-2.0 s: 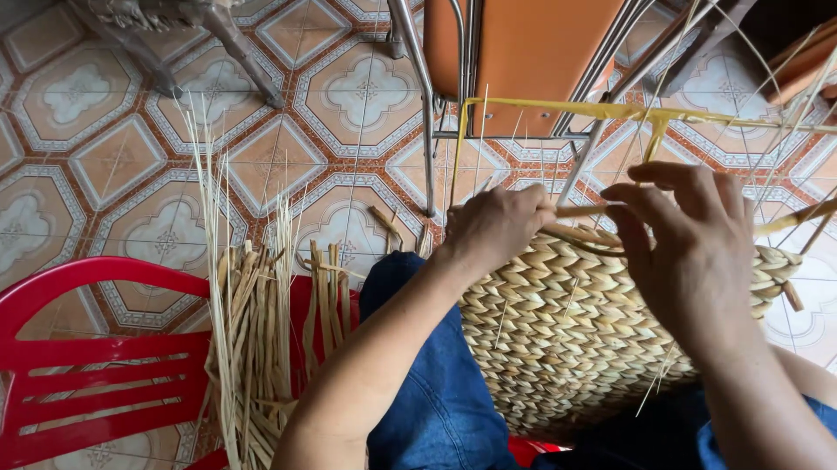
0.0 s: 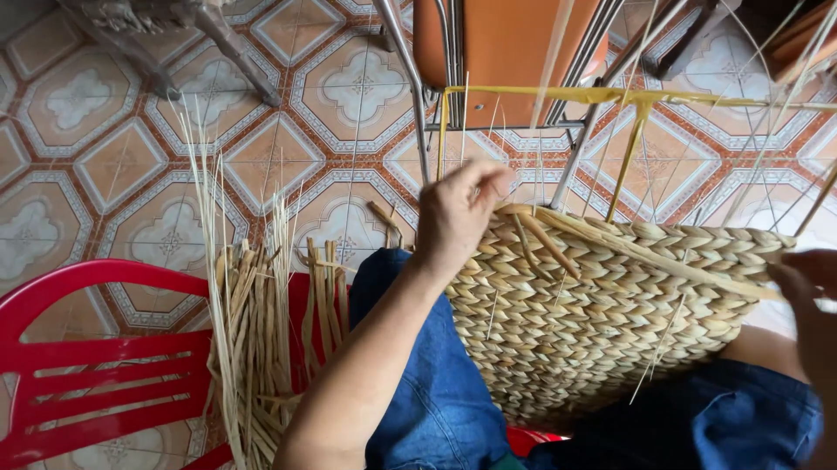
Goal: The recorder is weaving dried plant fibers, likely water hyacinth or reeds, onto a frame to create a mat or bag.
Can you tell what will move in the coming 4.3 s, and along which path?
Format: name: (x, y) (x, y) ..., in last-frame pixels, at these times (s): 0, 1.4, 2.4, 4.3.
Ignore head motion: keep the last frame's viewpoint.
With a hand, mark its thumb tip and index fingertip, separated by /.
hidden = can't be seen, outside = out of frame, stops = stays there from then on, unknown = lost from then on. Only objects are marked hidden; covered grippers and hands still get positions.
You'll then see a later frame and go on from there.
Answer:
woven fiber bag on yellow frame: (595, 300) (585, 301) (556, 283) (598, 289)
dried water hyacinth strand: hidden (644, 301) (613, 248) (668, 297)
left hand: (517, 177)/(516, 166) (555, 208)/(567, 206) (307, 289)/(304, 289) (571, 205)/(573, 194)

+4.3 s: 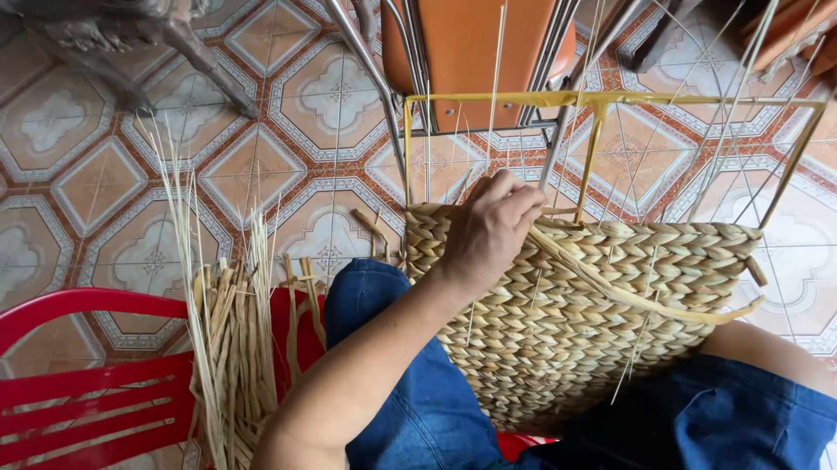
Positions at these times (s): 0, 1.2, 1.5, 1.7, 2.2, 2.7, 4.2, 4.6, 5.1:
dried water hyacinth strand: (634, 300) (621, 264) (578, 237) (584, 250) (618, 296) (612, 286) (641, 249) (641, 250) (650, 256)
long dried water hyacinth strand: hidden (582, 238) (662, 195) (649, 186) (612, 238) (645, 239) (691, 239) (621, 216) (565, 191)
left hand: (538, 212)/(539, 201) (547, 213)/(544, 201) (550, 212)/(544, 207) (542, 213)/(543, 208) (554, 214)/(562, 209) (531, 193)/(527, 187) (564, 208)/(563, 208) (570, 211)/(564, 219) (567, 210)/(551, 216)
right hand: (711, 289)/(711, 267) (586, 266)/(595, 253) (586, 222)/(583, 210) (579, 210)/(576, 189) (622, 234)/(623, 200) (613, 247)/(627, 234) (613, 158)/(600, 125) (608, 155)/(600, 160) (627, 144)/(615, 147)

